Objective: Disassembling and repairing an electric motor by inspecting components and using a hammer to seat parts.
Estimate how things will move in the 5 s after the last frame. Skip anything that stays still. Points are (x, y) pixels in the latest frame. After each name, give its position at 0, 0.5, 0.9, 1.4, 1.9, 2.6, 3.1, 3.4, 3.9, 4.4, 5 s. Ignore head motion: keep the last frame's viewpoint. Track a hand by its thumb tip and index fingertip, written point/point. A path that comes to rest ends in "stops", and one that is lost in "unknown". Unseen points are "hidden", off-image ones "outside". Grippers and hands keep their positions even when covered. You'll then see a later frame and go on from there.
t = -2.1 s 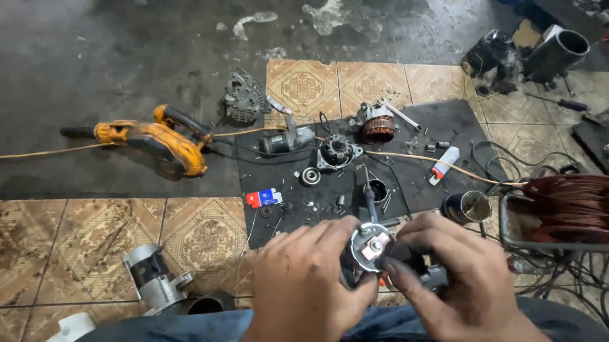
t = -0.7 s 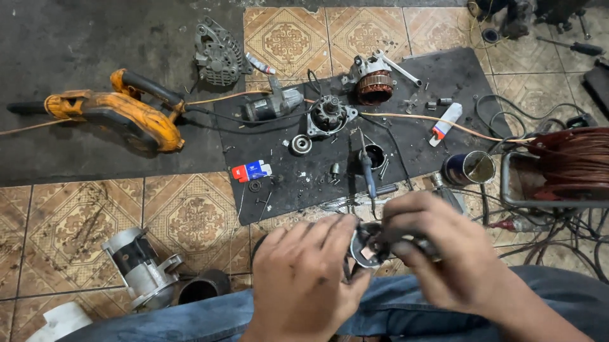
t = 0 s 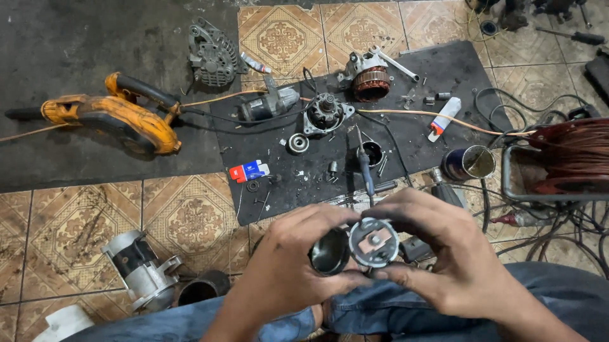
solenoid coil with copper contact plate: (373, 242) (377, 257) (357, 250) (431, 225) (425, 226) (400, 236) (355, 238) (351, 240) (347, 241) (340, 240) (343, 245)
cylindrical metal solenoid housing: (329, 252) (334, 247) (336, 240) (340, 236) (342, 241) (337, 230) (337, 229) (333, 232) (336, 238) (336, 239) (341, 245)
left hand: (353, 274)/(353, 223) (355, 274)/(363, 219) (352, 272)/(356, 215) (362, 267)/(355, 215) (365, 272)/(365, 224) (346, 251)/(353, 208) (359, 263)/(359, 208) (353, 264)/(356, 213) (359, 271)/(356, 215) (364, 266)/(356, 219) (361, 263)/(360, 223)
right hand: (381, 279)/(370, 222) (387, 290)/(385, 229) (365, 283)/(364, 230) (433, 263)/(446, 197) (430, 261)/(442, 196) (403, 267)/(412, 204) (361, 263)/(365, 213) (357, 267)/(353, 218) (352, 269)/(346, 218) (350, 268)/(344, 216) (360, 241)/(344, 211)

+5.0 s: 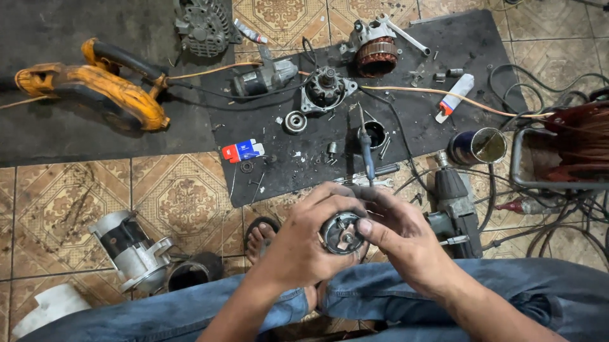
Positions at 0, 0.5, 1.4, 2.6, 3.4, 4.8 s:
solenoid coil with copper contact plate: (344, 234) (342, 235) (358, 219) (366, 231) (351, 223) (289, 181)
cylindrical metal solenoid housing: (341, 234) (340, 235) (347, 221) (357, 232) (346, 223) (288, 184)
left hand: (361, 253)/(363, 211) (364, 250)/(363, 213) (363, 252)/(356, 194) (368, 239)/(364, 200) (354, 245)/(355, 196) (322, 210)/(305, 162)
right hand: (362, 230)/(346, 196) (366, 232)/(352, 187) (366, 245)/(369, 217) (369, 239)/(369, 229) (370, 237)/(367, 217) (392, 180)/(388, 168)

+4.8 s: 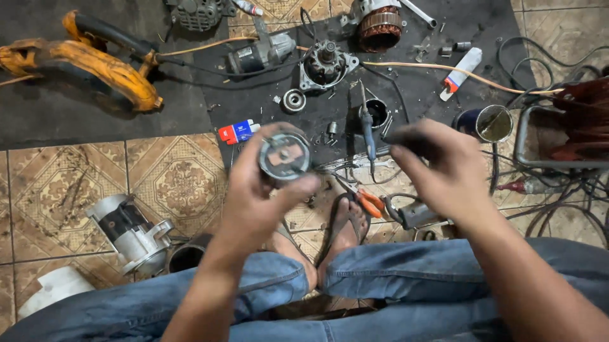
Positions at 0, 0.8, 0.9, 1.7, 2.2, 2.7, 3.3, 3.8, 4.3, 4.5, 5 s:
solenoid coil with copper contact plate: (285, 156) (246, 170) (243, 172) (276, 202) (284, 175) (285, 147) (279, 129) stops
cylindrical metal solenoid housing: (284, 160) (248, 172) (245, 174) (277, 201) (283, 178) (285, 150) (281, 132) stops
black solenoid cap with terminals: hidden (317, 196) (317, 196) (317, 196) (317, 196) (317, 196) (317, 196) (319, 179) (303, 164) (303, 167) (324, 171)
left hand: (320, 186)/(302, 135) (212, 169)/(263, 147) (205, 171)/(262, 155) (230, 184)/(300, 172) (215, 140)/(274, 129) (257, 135)/(265, 132) (274, 154)/(272, 129) (275, 158)/(272, 145) (281, 146)/(278, 137) (281, 146)/(280, 138) (278, 146)/(269, 119)
right hand: (394, 154)/(390, 142) (291, 143)/(299, 135) (301, 119)/(299, 107) (301, 218)/(270, 202) (290, 220)/(267, 145) (287, 165)/(287, 134) (303, 158)/(299, 134) (304, 172)/(300, 148) (283, 145)/(288, 114) (281, 146)/(281, 117) (302, 154)/(308, 136)

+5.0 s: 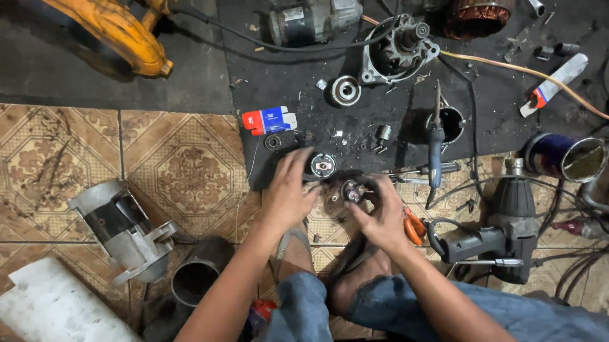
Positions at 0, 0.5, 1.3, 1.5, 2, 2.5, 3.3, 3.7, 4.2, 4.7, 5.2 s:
solenoid coil with copper contact plate: (323, 165) (327, 157) (352, 197) (372, 210) (367, 202) (362, 206) hidden hidden hidden hidden hidden
cylindrical metal solenoid housing: (321, 168) (323, 161) (341, 201) (356, 215) (348, 210) (342, 212) (330, 225) (322, 235) (328, 236) stops
black solenoid cap with terminals: (353, 191) (382, 171) (418, 141) (425, 131) (407, 135) (385, 146) (359, 196) (343, 217) (342, 226) (342, 226) (337, 223)
left hand: (315, 186)/(307, 147) (333, 179)/(325, 141) (346, 246)/(362, 163) (352, 270)/(375, 173) (352, 262)/(363, 166) (346, 259)/(356, 164) (335, 271)/(353, 186) (344, 278)/(349, 217) (366, 270)/(329, 219) (358, 253)/(330, 220) (354, 250)/(328, 219)
right hand: (344, 202)/(356, 179) (369, 187)/(389, 162) (458, 205)/(445, 122) (468, 204)/(451, 114) (437, 210)/(420, 139) (428, 219)/(390, 175) (384, 283)/(362, 220) (370, 302)/(349, 256) (319, 295)/(373, 234) (335, 283)/(357, 232) (335, 282)/(346, 231)

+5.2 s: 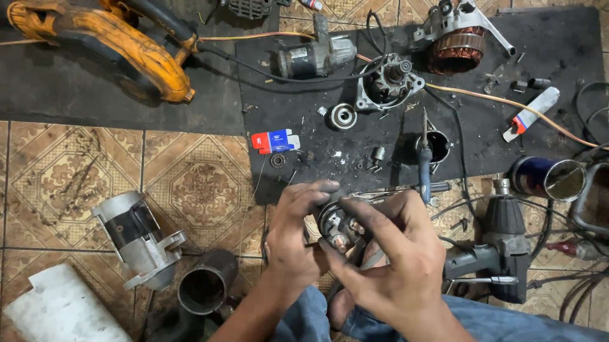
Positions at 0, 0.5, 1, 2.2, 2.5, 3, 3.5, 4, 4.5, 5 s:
cylindrical metal solenoid housing: (332, 217) (329, 211) (331, 211) (318, 187) (322, 187) (321, 186) (318, 180) (311, 186) (311, 184) (326, 187)
black solenoid cap with terminals: (341, 226) (337, 221) (338, 221) (319, 182) (323, 183) (323, 181) (321, 175) (314, 179) (314, 178) (331, 184)
left hand: (353, 229)/(328, 195) (349, 226)/(322, 193) (346, 220)/(320, 190) (321, 206)/(313, 169) (321, 196)/(323, 173) (319, 197)/(323, 174) (320, 197)/(323, 167) (324, 192)/(309, 173) (321, 188)/(309, 168) (331, 190)/(326, 170)
right hand: (334, 252)/(343, 203) (332, 244)/(348, 193) (334, 238)/(357, 198) (324, 199)/(325, 172) (329, 195)/(333, 182) (332, 183)/(331, 180) (319, 187)/(331, 170) (319, 181)/(323, 170) (321, 177)/(324, 170) (381, 197)/(385, 185)

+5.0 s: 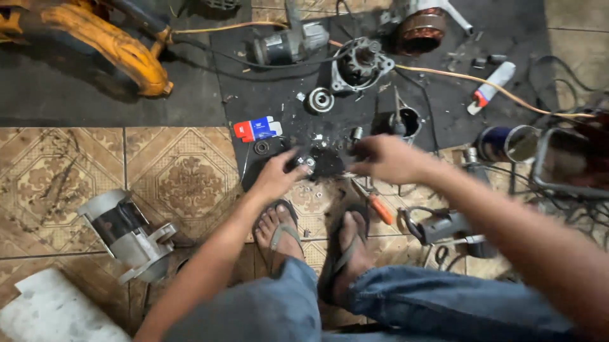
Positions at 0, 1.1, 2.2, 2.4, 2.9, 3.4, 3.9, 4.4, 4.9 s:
cylindrical metal solenoid housing: (303, 168) hidden (295, 161) (301, 159) (299, 155) (305, 158) (305, 159) (303, 156) (301, 161)
black solenoid cap with terminals: (306, 164) hidden (299, 157) (304, 155) (302, 151) (308, 154) (306, 154) (305, 151) (303, 157)
black-handled hammer: hidden hidden hidden hidden (401, 158) (386, 172) (328, 139) (322, 135) (369, 143)
left hand: (307, 170)/(301, 153) (275, 165)/(266, 152) (300, 162)/(300, 151) (304, 162)/(299, 156) (298, 160)/(291, 156) (303, 161)/(304, 144) (306, 157)/(300, 149) (302, 156)/(299, 146) (303, 161)/(301, 150)
right hand: (353, 169)/(356, 158) (314, 174)/(314, 159) (460, 284)/(450, 266) (441, 261)/(433, 246) (422, 169)/(420, 162) (375, 185)/(379, 179) (314, 157)/(332, 145) (312, 156)/(327, 145) (340, 159)/(360, 150)

